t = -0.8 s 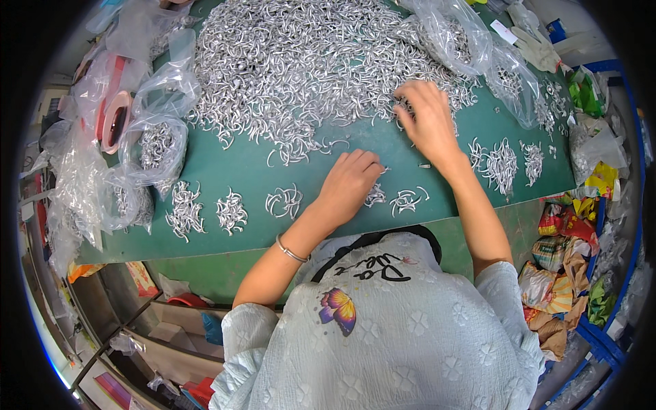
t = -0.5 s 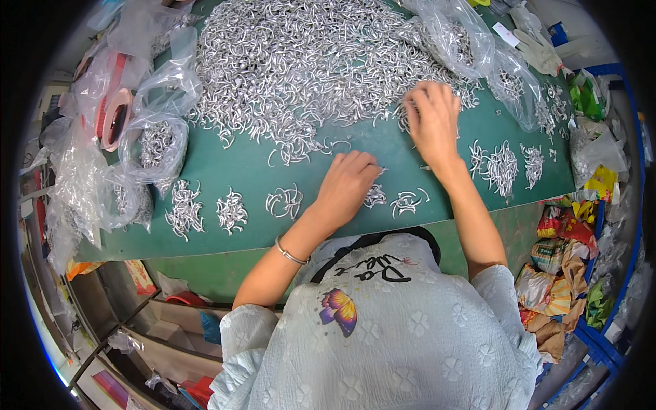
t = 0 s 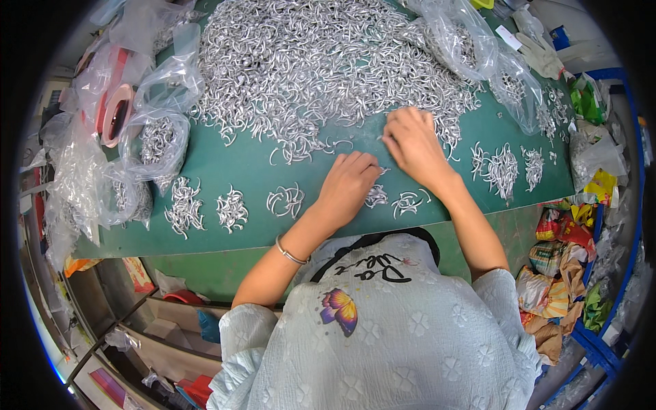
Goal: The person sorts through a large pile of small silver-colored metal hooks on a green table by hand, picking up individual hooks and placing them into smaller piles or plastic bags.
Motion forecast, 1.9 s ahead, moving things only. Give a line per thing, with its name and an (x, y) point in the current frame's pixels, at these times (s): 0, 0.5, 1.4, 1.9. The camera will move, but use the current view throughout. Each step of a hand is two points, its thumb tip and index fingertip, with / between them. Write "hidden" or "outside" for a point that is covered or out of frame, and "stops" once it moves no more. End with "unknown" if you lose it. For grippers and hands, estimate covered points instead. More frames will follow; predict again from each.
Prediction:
small silver metal hook: hidden (399, 113) (400, 111) (384, 131)
right hand: (386, 137)/(391, 132) (403, 120)/(402, 115) (402, 118)/(402, 113) (414, 121)/(412, 117)

